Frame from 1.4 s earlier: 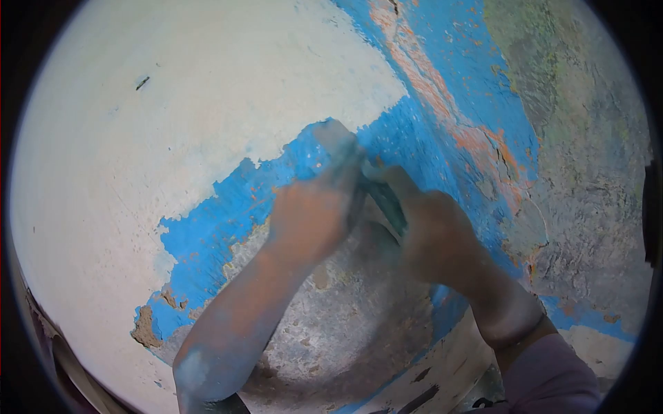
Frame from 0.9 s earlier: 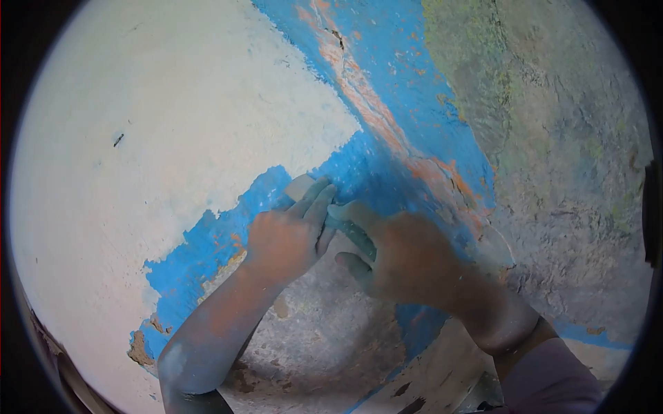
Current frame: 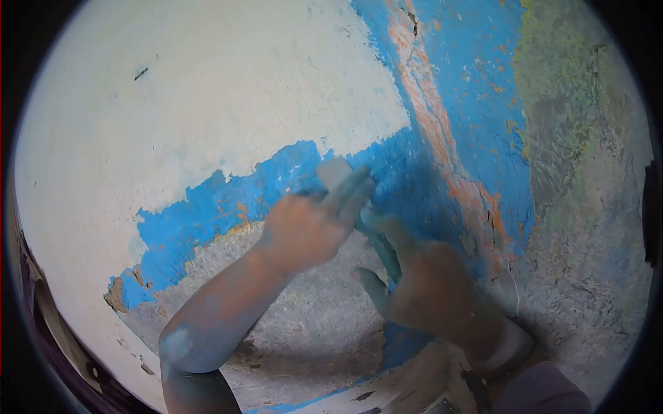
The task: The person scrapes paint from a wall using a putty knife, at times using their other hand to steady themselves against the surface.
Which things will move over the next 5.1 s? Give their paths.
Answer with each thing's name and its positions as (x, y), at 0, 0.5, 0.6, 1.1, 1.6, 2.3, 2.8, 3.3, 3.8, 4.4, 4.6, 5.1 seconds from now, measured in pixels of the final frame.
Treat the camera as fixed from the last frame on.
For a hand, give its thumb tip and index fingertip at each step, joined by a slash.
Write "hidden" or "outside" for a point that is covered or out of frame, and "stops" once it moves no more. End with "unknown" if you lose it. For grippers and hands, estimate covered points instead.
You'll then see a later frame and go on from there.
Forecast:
putty knife with green handle: (365, 215) (352, 197) (360, 214) (347, 195) (368, 232) (373, 227) (359, 198) (375, 217) (362, 196) (379, 224) (368, 199) (380, 206)
left hand: (344, 224)/(364, 181) (334, 212)/(351, 165) (341, 219)/(363, 175) (333, 215)/(349, 168) (343, 227)/(369, 196) (352, 213)/(380, 183) (346, 197)/(367, 156) (350, 234)/(376, 181) (345, 216)/(367, 162) (365, 229)/(386, 195) (355, 213)/(365, 176) (365, 216)/(377, 188)
right hand: (364, 275)/(371, 217) (354, 263)/(362, 198) (356, 269)/(362, 206) (346, 262)/(359, 208) (354, 294)/(370, 232) (355, 275)/(374, 224) (340, 266)/(362, 209) (363, 277)/(380, 218) (345, 260)/(364, 201) (352, 284)/(385, 223) (331, 267)/(368, 202) (350, 274)/(385, 211)

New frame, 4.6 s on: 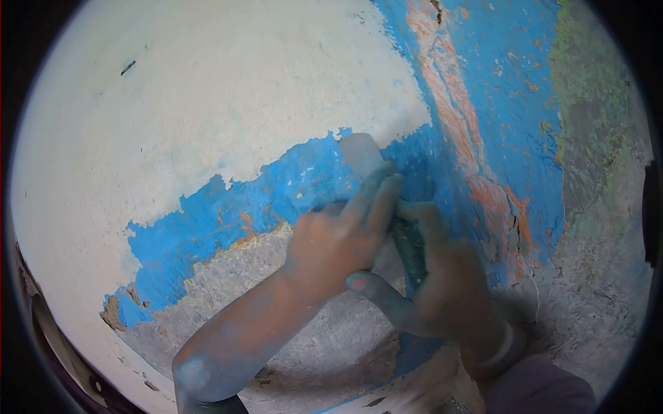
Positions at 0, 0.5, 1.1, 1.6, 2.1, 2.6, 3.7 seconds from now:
putty knife with green handle: (394, 207) (407, 214) (399, 193) (406, 218) (396, 190) (410, 228) (408, 195)
left hand: (376, 221)/(388, 179) (387, 224)/(401, 193) (378, 212)/(389, 173) (391, 230)/(403, 192) (378, 208)/(389, 168) (387, 239)/(405, 205) (389, 207)/(407, 156)
right hand: (356, 288)/(396, 211) (377, 295)/(415, 221) (369, 275)/(409, 203) (378, 294)/(411, 217) (369, 272)/(407, 199) (390, 298)/(424, 230) (393, 259)/(421, 201)

